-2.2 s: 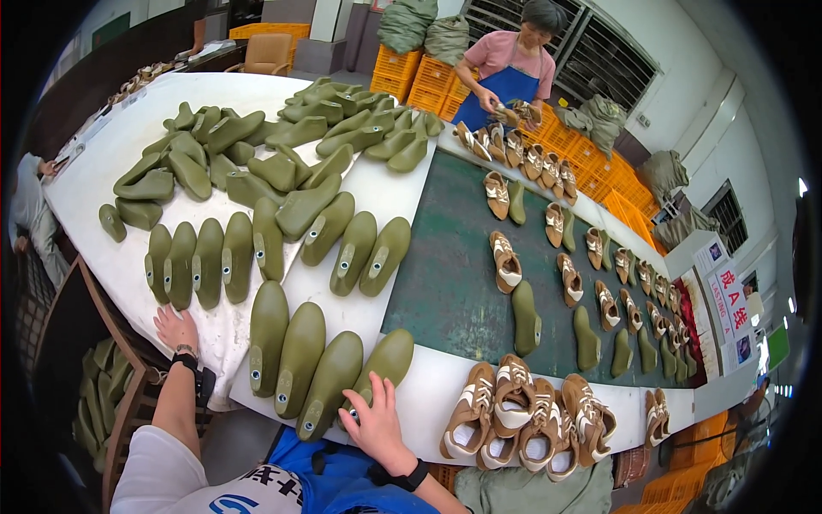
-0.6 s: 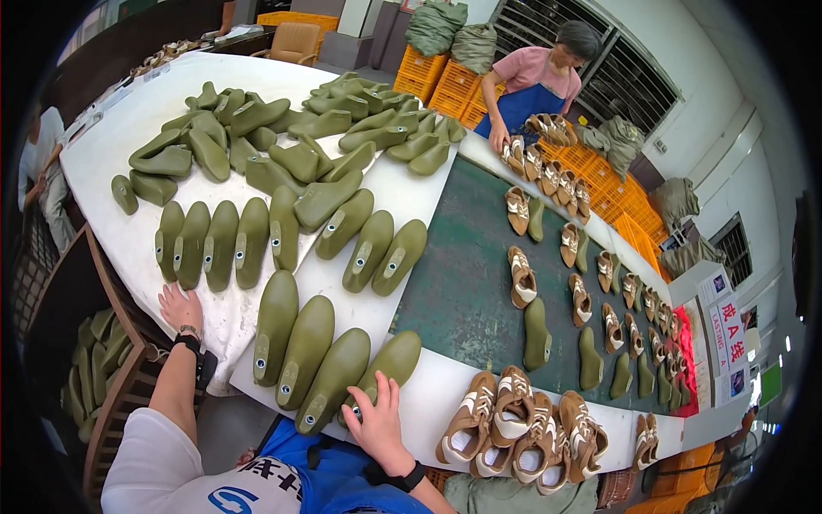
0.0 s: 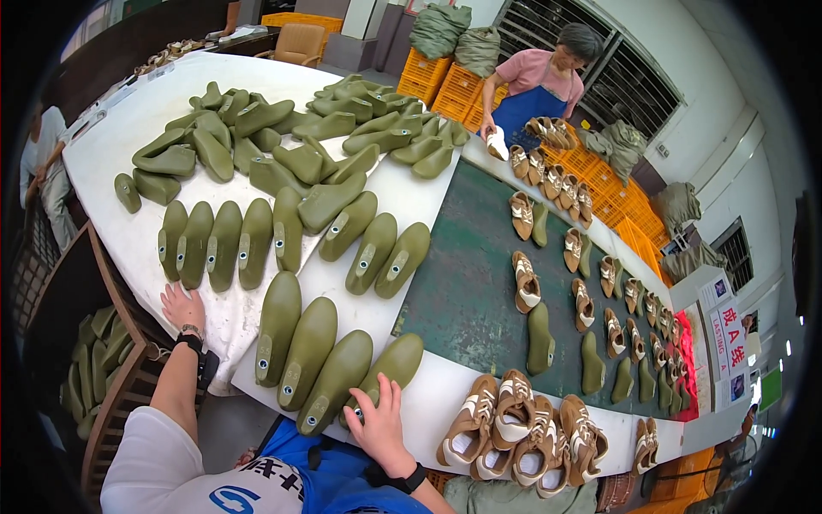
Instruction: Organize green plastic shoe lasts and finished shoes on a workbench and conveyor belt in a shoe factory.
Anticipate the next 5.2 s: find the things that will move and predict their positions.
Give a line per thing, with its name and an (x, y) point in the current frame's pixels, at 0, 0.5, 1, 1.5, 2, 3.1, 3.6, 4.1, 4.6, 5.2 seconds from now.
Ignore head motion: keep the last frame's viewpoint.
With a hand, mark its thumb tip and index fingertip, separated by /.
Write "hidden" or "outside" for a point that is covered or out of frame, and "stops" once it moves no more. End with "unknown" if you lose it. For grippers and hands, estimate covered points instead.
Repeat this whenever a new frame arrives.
brown and white sneaker: hidden hidden hidden hidden hidden (436, 189) (449, 188) (479, 380) (462, 396) (463, 380)
brown and white sneaker: hidden hidden hidden hidden hidden (441, 213) (451, 210) (438, 298) (421, 396) (398, 450)
right hand: (347, 410)/(354, 391) (347, 409)/(354, 391) (348, 410)/(354, 391) (349, 410)/(355, 391) (348, 410)/(354, 390) (400, 198)/(412, 154) (424, 189)/(415, 162) (506, 342)/(531, 310) (467, 409)/(481, 389) (485, 430)/(475, 398)

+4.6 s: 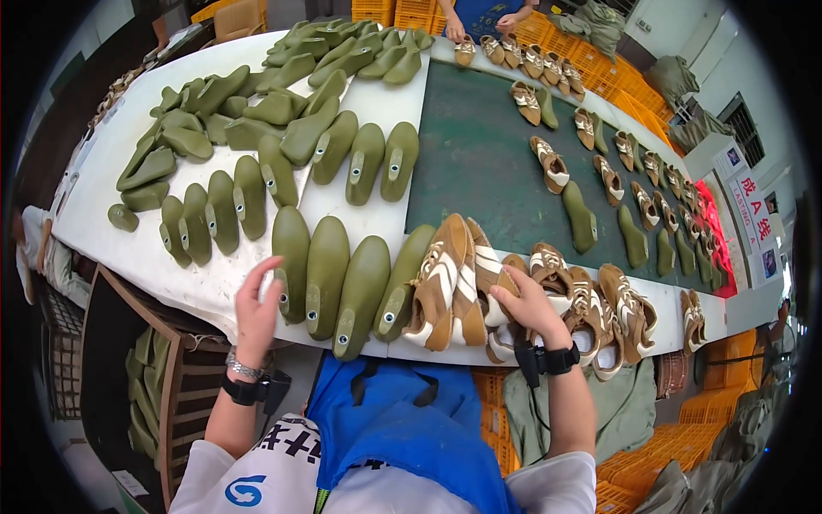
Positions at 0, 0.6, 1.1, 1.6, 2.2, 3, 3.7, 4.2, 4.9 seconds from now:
brown and white sneaker: (488, 276) (475, 246) (450, 253) (432, 274) (433, 313) (448, 348) (446, 339) (445, 333) (258, 247)
brown and white sneaker: (443, 283) (435, 310) stops
left hand: (276, 284)/(277, 261) (453, 277)/(460, 221) (414, 273)/(428, 242) (422, 274)/(424, 251) (419, 292)/(423, 268) (412, 293)/(398, 264) (407, 292)/(392, 265) (404, 286)/(389, 259) (243, 285)/(232, 261)
right hand: (496, 288)/(506, 266) (515, 299)/(496, 268) (492, 275)/(500, 242) (463, 290)/(457, 254) (462, 279)/(459, 268) (475, 301)/(473, 284) (469, 297)/(466, 281) (466, 291)/(463, 275) (380, 187)/(386, 166)

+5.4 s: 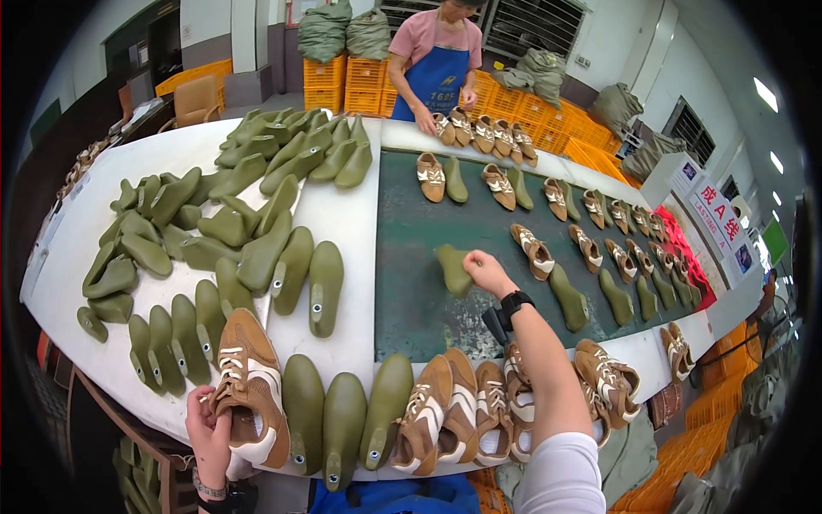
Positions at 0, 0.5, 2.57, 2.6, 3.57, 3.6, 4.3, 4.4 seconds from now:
brown and white sneaker: (250, 385) (409, 312) (450, 261) stops
brown and white sneaker: (423, 418) (423, 418) (423, 418) (423, 418) (423, 418) (423, 418) (377, 412) (385, 421)
green plastic shoe last: (453, 270) (482, 287) (506, 308) stops
green plastic shoe last: (387, 409) (387, 409) (367, 417) (364, 416) (401, 325) stops
left hand: (225, 413)/(211, 389) (326, 335)/(326, 309) (342, 416)/(327, 396) (342, 418)/(326, 397) (340, 424)/(325, 400) (342, 425)/(326, 401) (339, 435)/(352, 409) (333, 444)/(356, 416)
right hand: (458, 266)/(457, 267) (487, 312)/(481, 311) (360, 439)/(369, 431) (363, 436)/(371, 430) (416, 326)/(406, 317) (417, 338)/(407, 329) (409, 448)/(425, 406) (397, 442)/(420, 395)

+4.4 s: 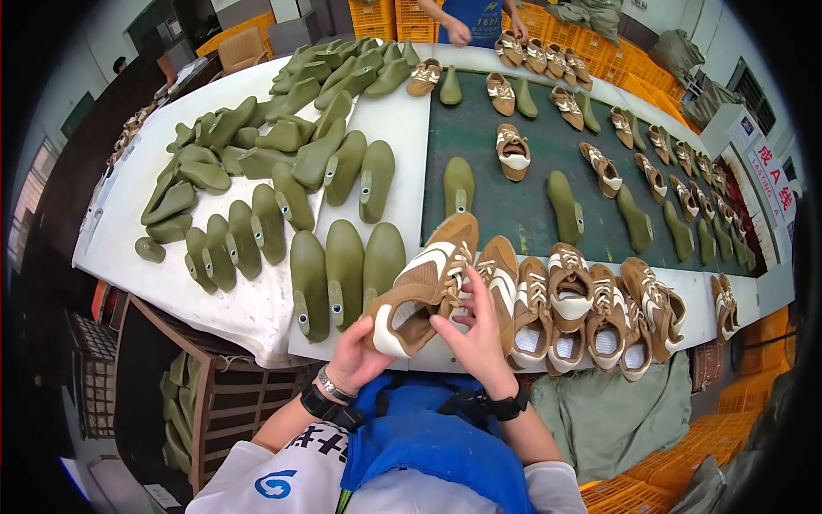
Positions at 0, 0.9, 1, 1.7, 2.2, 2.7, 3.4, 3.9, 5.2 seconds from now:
brown and white sneaker: (424, 288) (403, 287) (403, 287) (414, 275) (397, 280) (414, 314) (465, 171) (469, 143) (469, 143)
left hand: (368, 313)/(398, 292) (402, 315)/(382, 272) (401, 315)/(381, 272) (401, 315)/(414, 314) (394, 305)/(403, 298) (329, 283)/(317, 257) (274, 314)/(263, 299) (270, 316)/(262, 299) (351, 321)/(341, 289)
right hand: (436, 322)/(465, 272) (441, 320)/(422, 305) (442, 321)/(422, 308) (450, 308)/(457, 286) (409, 374)/(406, 350) (435, 361)/(446, 335) (470, 183)/(482, 171) (476, 187)/(472, 178) (369, 309)/(370, 281)

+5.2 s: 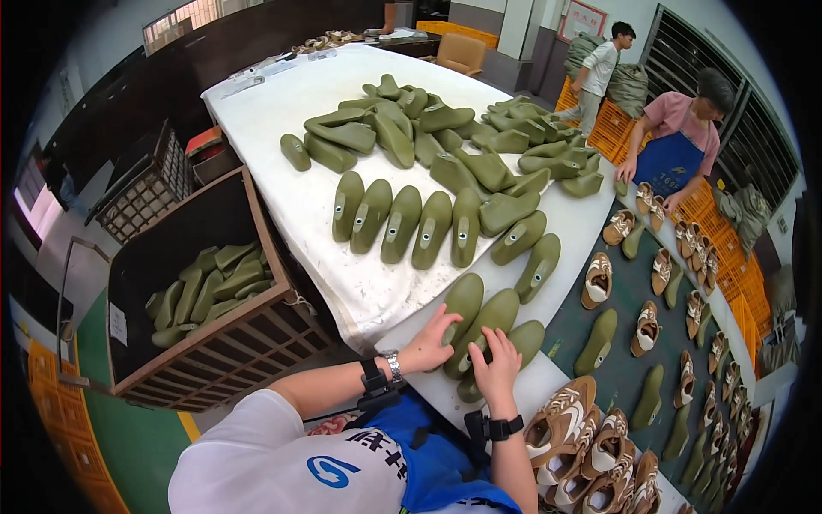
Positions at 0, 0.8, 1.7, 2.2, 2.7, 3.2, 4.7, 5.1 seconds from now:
green plastic shoe last: (538, 267) (541, 264) (572, 278) (567, 263) stops
green plastic shoe last: (519, 238) (530, 229) (556, 248) (542, 239) (547, 247) stops
green plastic shoe last: (507, 212) (507, 212) (507, 212) (507, 212) (520, 217) (527, 233) stops
green plastic shoe last: (465, 226) (465, 226) (465, 226) (465, 226) (465, 226) (462, 224) (486, 267) (486, 261)
green plastic shoe last: (432, 229) (432, 229) (432, 229) (432, 229) (432, 229) (437, 211) (454, 262) (454, 255)
left hand: (449, 347)/(460, 320) (536, 279)/(526, 253) (562, 282)/(547, 263) (558, 272)/(547, 259) (505, 233)/(500, 220) (465, 229)/(444, 210) (466, 268)/(449, 257) (444, 192)/(452, 179)
right hand: (471, 350)/(486, 331) (480, 368)/(497, 353) (479, 367)/(495, 351) (477, 369)/(494, 354) (477, 369)/(493, 353) (477, 366)/(494, 350) (479, 359)/(495, 345) (479, 366)/(495, 351)

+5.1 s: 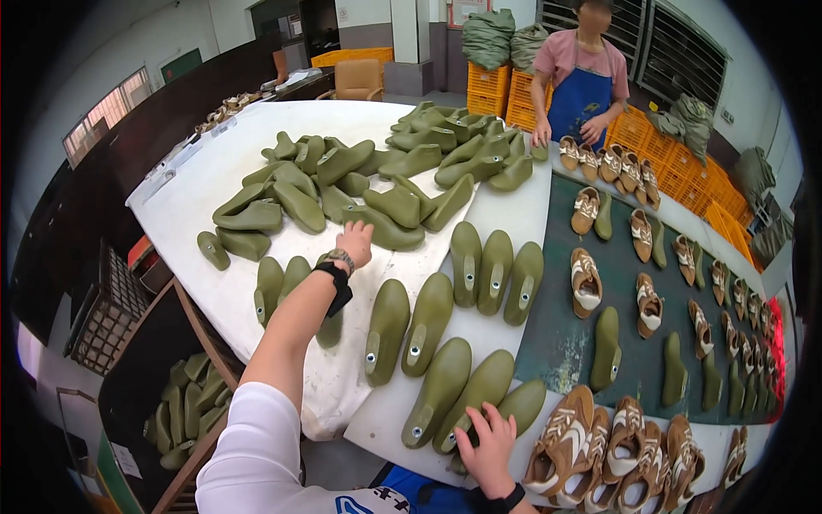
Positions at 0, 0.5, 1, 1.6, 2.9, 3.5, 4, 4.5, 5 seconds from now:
green plastic shoe last: (381, 227) (376, 244) (365, 293) (369, 266) stops
green plastic shoe last: (450, 202) (450, 202) (450, 202) (453, 199) (440, 238) (458, 250) stops
green plastic shoe last: (394, 204) (394, 204) (394, 204) (394, 204) (394, 204) (394, 204) (369, 216) (376, 216) (376, 216)
green plastic shoe last: (417, 197) (417, 197) (417, 197) (417, 197) (417, 197) (417, 197) (417, 197) (405, 197) (429, 226)
left hand: (366, 246)/(370, 227) (363, 258)/(351, 239) (365, 284)/(347, 279) (447, 228)/(440, 209) (442, 257)/(430, 224) (440, 239)/(433, 221) (374, 224)/(358, 212) (420, 224)/(397, 202) (410, 248)/(417, 220)

